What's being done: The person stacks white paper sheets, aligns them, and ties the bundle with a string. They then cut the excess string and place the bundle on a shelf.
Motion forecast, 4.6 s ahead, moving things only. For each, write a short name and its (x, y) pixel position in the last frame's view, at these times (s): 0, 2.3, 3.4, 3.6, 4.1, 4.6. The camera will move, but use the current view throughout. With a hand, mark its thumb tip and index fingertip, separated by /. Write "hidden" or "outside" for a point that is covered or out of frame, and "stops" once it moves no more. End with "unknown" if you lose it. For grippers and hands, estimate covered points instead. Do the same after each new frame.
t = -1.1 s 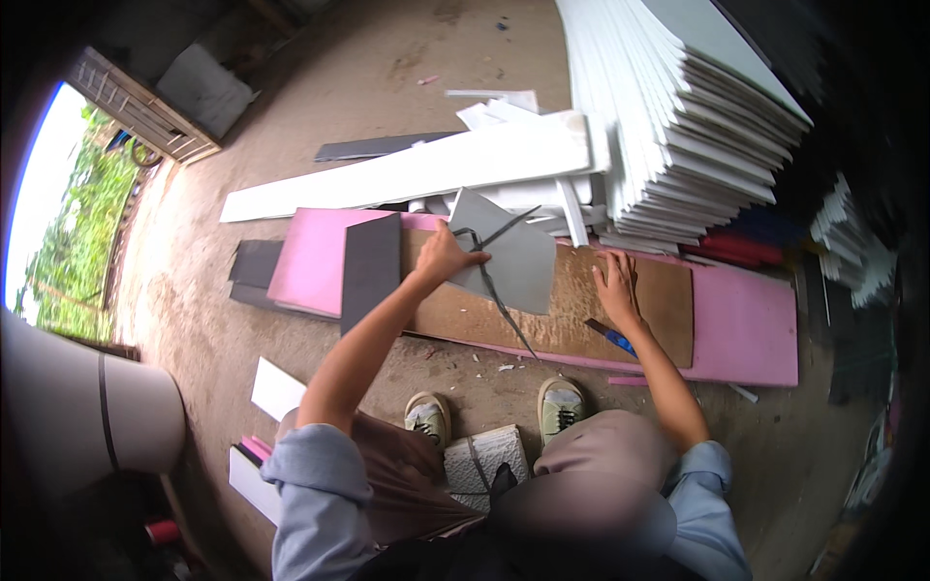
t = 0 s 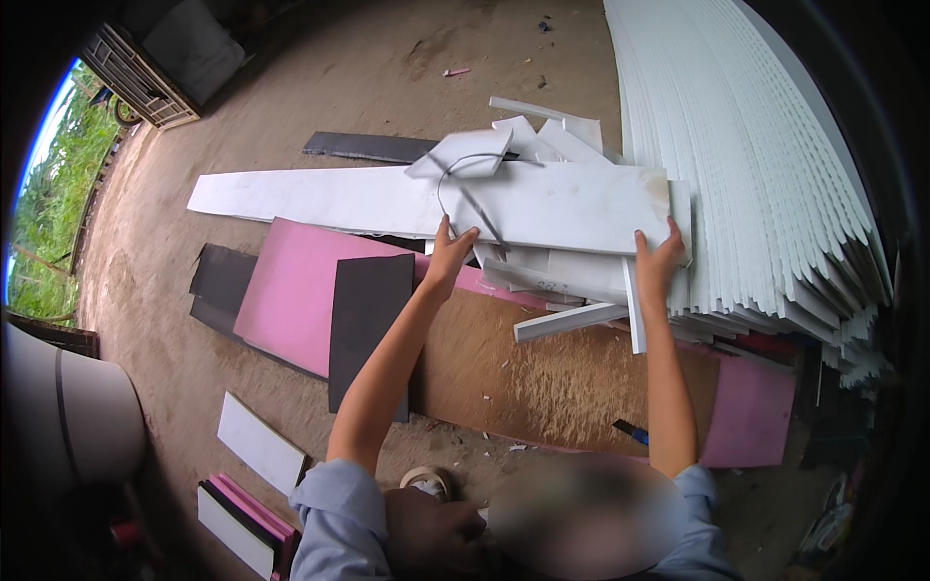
long white foam sheet: (509, 203) (122, 426) (96, 520) (113, 543) outside (639, 415)
left hand: (477, 230)/(448, 219) (244, 407)/(182, 378) (127, 472)/(107, 465) (126, 464)/(105, 458) (252, 405)/(234, 384) (466, 383)/(508, 368)
right hand: (641, 234)/(670, 219) (291, 301)/(298, 230) (142, 459)/(144, 437) (196, 493)/(190, 461) (606, 499)/(565, 455) (743, 394)/(732, 382)

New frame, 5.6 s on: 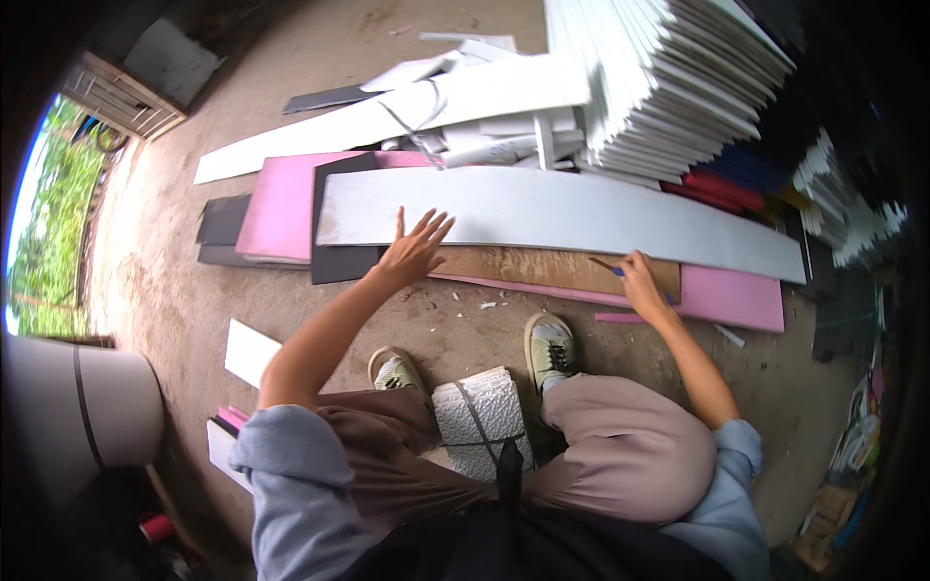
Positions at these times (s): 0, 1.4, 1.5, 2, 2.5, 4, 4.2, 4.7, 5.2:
black rectangular template: (340, 259) (311, 214) (343, 222) (397, 235) (431, 222) (426, 232) stops
blue-handled knife: (618, 272) (455, 185) (493, 189) (579, 226) stops
left hand: (443, 259)/(451, 217) (254, 243)/(241, 239) (286, 223)/(275, 212) (338, 229)/(322, 227) (368, 225)/(351, 214) (367, 233)/(356, 214) (375, 267)/(361, 226) (370, 273)/(364, 230) (364, 275)/(362, 232)
right hand: (626, 277)/(620, 264) (455, 200)/(459, 181) (501, 193)/(504, 180) (496, 238)/(506, 210) (515, 227)/(522, 209) (505, 220)/(520, 201) (505, 227)/(524, 207) (504, 223)/(519, 202) (501, 226)/(514, 203)

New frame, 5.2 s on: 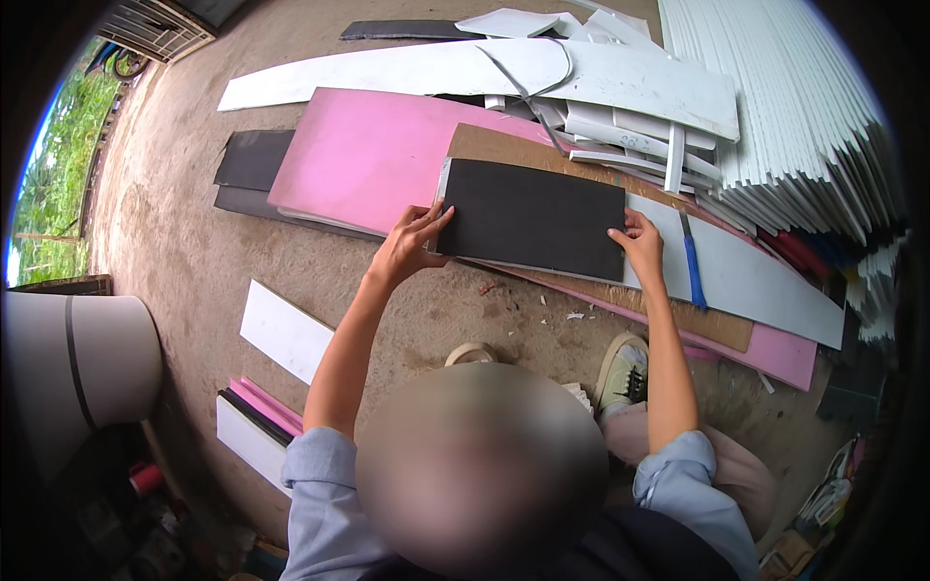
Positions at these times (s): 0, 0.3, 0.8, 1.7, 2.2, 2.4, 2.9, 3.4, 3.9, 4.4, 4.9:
blue-handled knife: (692, 261) (692, 261) (692, 261) (692, 261) (692, 261) (692, 261) (689, 247) (661, 249) (632, 216) (627, 225) (613, 303)
left hand: (445, 259)/(456, 208) (444, 258)/(456, 209) (446, 254)/(456, 208) (443, 261)/(455, 210) (442, 263)/(453, 213) (440, 261)/(452, 211) (588, 293)/(609, 220) stops
right hand: (611, 234)/(627, 210) (611, 235)/(625, 209) (608, 237)/(623, 209) (609, 251)/(622, 218) (609, 251)/(621, 218) (607, 250)/(619, 216) (679, 266)/(697, 254) (651, 252)/(648, 262) (621, 226)/(631, 225) (618, 234)/(624, 234) (605, 306)/(612, 305)

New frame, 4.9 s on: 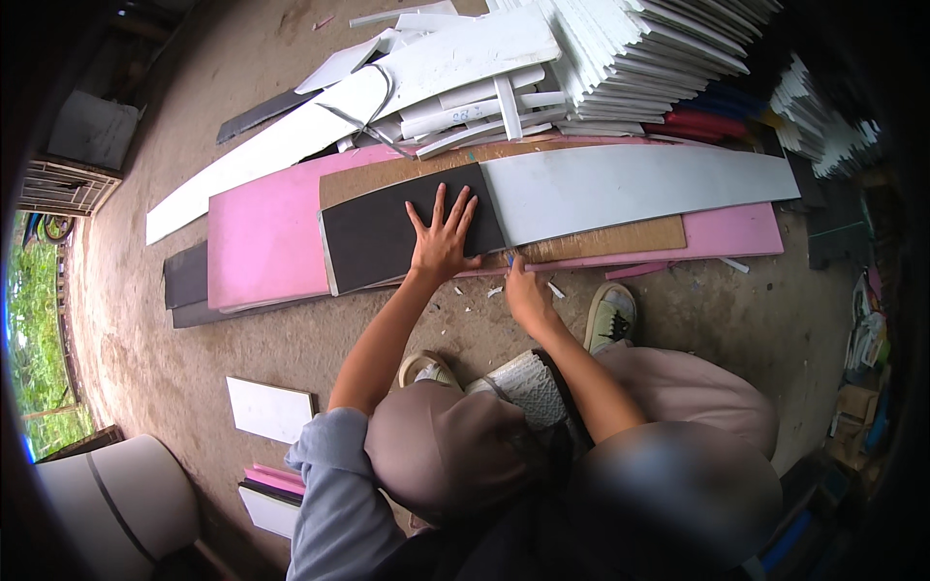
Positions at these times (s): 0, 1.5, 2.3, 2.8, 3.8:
blue-handled knife: (513, 264) (489, 197) (524, 260) (490, 195) (529, 270)
right hand: (512, 270)/(520, 267) (481, 187)/(491, 184) (510, 249)/(520, 246) (475, 177)/(484, 178) (522, 256)/(529, 254)

